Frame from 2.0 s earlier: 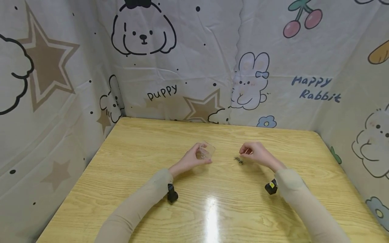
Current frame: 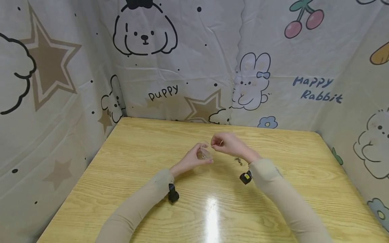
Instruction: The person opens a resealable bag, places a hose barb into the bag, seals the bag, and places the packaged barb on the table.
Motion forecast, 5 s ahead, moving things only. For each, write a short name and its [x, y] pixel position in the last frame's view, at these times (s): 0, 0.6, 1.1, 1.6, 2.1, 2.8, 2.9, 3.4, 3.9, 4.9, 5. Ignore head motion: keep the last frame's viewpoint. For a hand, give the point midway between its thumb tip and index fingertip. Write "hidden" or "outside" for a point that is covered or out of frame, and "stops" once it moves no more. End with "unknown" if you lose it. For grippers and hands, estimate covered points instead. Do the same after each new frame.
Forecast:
small metal hose barb: hidden hidden hidden [238, 159] [238, 158] [224, 146] [221, 145] [206, 147] hidden hidden hidden
right hand: [212, 146] [217, 146] [236, 153] [238, 158] [237, 157] [223, 145] [220, 144] [208, 145] [217, 145] [240, 163] [239, 163]

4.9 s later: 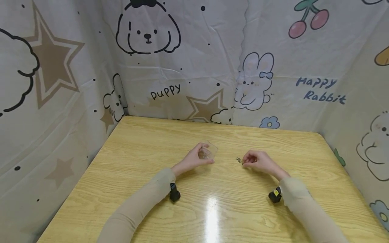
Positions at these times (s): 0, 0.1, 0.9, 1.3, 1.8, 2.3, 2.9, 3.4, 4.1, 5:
small metal hose barb: [243, 164] [243, 164] [243, 162] [244, 161] [234, 150] [211, 146] hidden hidden hidden hidden
right hand: [242, 163] [241, 163] [242, 161] [243, 162] [233, 150] [211, 145] [224, 145] [238, 156] [237, 159] [239, 159]

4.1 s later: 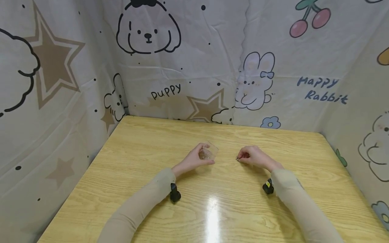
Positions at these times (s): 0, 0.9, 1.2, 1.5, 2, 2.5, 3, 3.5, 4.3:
small metal hose barb: [238, 159] [240, 159] [237, 153] [221, 148] hidden hidden hidden hidden hidden
small metal hose barb: hidden hidden hidden [239, 160] [239, 160] [239, 160] [239, 160] [239, 159] [222, 147]
right hand: [237, 159] [240, 159] [236, 152] [220, 148] [215, 145] [233, 152] [237, 159] [238, 158] [221, 146]

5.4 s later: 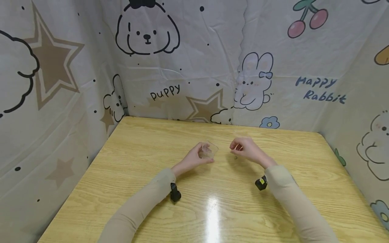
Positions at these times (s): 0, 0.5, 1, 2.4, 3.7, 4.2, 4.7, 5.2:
small metal hose barb: [235, 158] [235, 158] [233, 157] [207, 147] hidden hidden hidden hidden
left hand: [211, 151] [211, 151] [210, 151] [210, 151] [210, 149] [210, 150] [209, 147] [207, 144]
right hand: [230, 149] [233, 157] [233, 155] [207, 145] [215, 145] [215, 147] [215, 145] [215, 143]

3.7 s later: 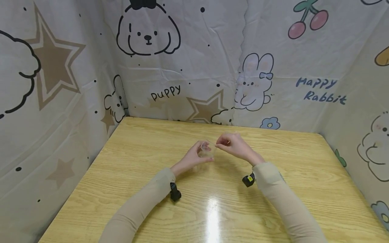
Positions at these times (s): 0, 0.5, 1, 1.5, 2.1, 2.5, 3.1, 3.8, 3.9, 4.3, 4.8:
left hand: [210, 149] [211, 150] [210, 147] [208, 145] [204, 141] [203, 140] [202, 139] stops

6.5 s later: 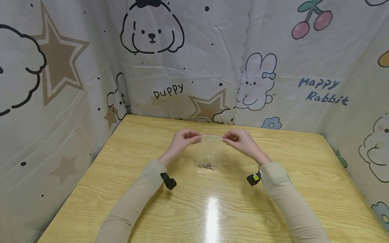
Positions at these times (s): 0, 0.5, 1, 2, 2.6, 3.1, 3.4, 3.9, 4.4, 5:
left hand: [200, 136] [201, 136] [204, 136] [207, 137] [209, 137] [210, 137] [206, 139] [201, 138] stops
right hand: [222, 140] [221, 139] [220, 139] [216, 138] [212, 138] [213, 138] [215, 140] [219, 140] [221, 140] [222, 141]

